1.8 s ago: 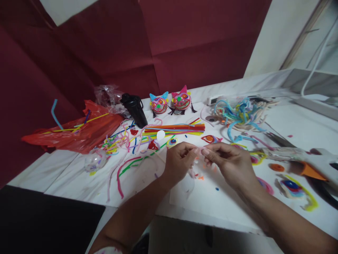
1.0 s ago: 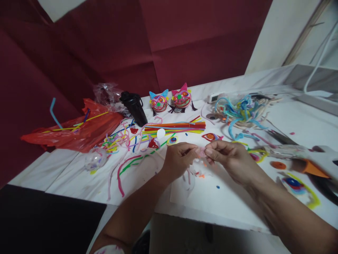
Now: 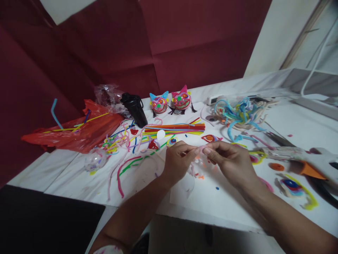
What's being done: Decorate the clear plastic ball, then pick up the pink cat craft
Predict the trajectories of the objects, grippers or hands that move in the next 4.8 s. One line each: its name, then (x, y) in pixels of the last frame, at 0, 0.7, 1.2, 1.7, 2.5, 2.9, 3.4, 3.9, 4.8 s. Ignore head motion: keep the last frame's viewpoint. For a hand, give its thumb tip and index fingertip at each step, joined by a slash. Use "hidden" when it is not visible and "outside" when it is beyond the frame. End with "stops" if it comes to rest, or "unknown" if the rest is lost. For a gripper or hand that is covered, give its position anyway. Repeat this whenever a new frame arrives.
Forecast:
left hand: (199, 148)/(201, 154) (198, 150)/(202, 153) (200, 148)/(200, 155) (197, 148)/(202, 152) (199, 149)/(205, 149) (197, 150)/(200, 152) (200, 148)/(201, 151) (198, 149)/(201, 156) (203, 149)/(204, 154)

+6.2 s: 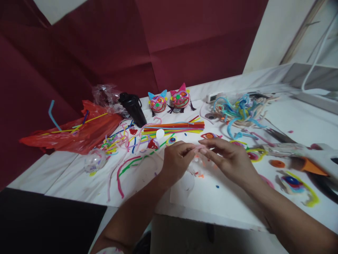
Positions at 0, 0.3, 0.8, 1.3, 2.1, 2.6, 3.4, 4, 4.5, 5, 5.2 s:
right hand: (200, 150)/(198, 146) (202, 149)/(201, 151) (201, 146)/(201, 145) (200, 149)/(200, 150) (199, 149)/(201, 147) (198, 149)/(203, 151) (198, 152)/(203, 150) (199, 154)/(199, 149) (200, 148)/(201, 148) (202, 147)/(201, 148) (201, 151)/(201, 152)

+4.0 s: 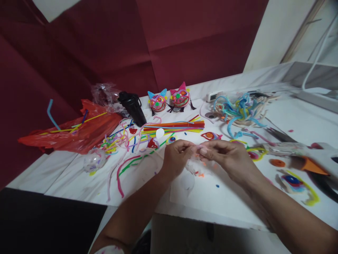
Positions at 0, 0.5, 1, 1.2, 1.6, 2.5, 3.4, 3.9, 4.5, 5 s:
small pink pipe cleaner coil: (197, 150) (198, 149) (198, 150) (198, 151) (195, 148) (195, 141) (200, 149) (201, 153) (198, 151) (198, 151)
left hand: (197, 147)/(196, 150) (195, 144)/(198, 145) (199, 146)/(197, 147) (199, 146)/(197, 151) (195, 142)/(191, 145) (199, 146)/(197, 141) (201, 146)/(198, 148) (203, 151)/(200, 152) stops
right hand: (199, 154)/(199, 148) (200, 147)/(202, 148) (202, 146)/(201, 148) (202, 151)/(201, 152) (199, 151)/(197, 149) (201, 150)/(195, 145) (203, 146)/(200, 143) (203, 148)/(203, 150) stops

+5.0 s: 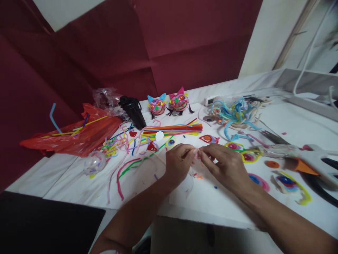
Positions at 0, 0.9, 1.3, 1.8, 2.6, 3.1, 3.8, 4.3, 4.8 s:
small pink pipe cleaner coil: (196, 153) (195, 151) (194, 150) (196, 151) (189, 147) (185, 143) (175, 145) (178, 147) (180, 147)
left hand: (195, 150)/(197, 154) (195, 144)/(194, 147) (196, 145)/(195, 149) (197, 148)/(198, 149) (192, 142)/(190, 143) (187, 140)/(185, 144) (172, 141)/(176, 145) (175, 144)/(178, 152) (176, 145)/(180, 152)
right hand: (201, 152)/(199, 156) (198, 151)/(201, 156) (196, 151)/(197, 154) (198, 149)/(199, 157) (303, 182)/(284, 175) (293, 185)/(278, 178) (189, 107)/(188, 104) (175, 103)/(175, 98) (188, 112)/(181, 110)

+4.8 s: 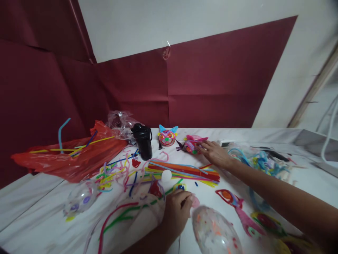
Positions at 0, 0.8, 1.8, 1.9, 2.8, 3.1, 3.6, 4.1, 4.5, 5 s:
pink cat craft: (193, 145) (194, 147) (195, 153) (195, 153) (195, 153) (194, 153) (194, 152) (194, 147) (222, 141) (254, 159)
right hand: (203, 152)/(195, 148) (205, 168)/(201, 170) (199, 155)/(201, 146) (199, 155)/(202, 147) (199, 156)/(199, 143) (199, 156)/(198, 143) (193, 152)/(197, 143) (192, 148)/(198, 134) (226, 152)/(229, 119) (267, 175)/(266, 132)

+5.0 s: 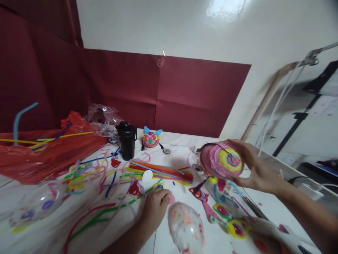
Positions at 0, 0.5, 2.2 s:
pink cat craft: (220, 162) (210, 168) (205, 181)
left hand: (168, 194)/(173, 202) (166, 192)/(171, 198) (209, 215)/(188, 153)
right hand: (227, 174)/(229, 142) (216, 180)/(215, 148) (198, 152)/(197, 169)

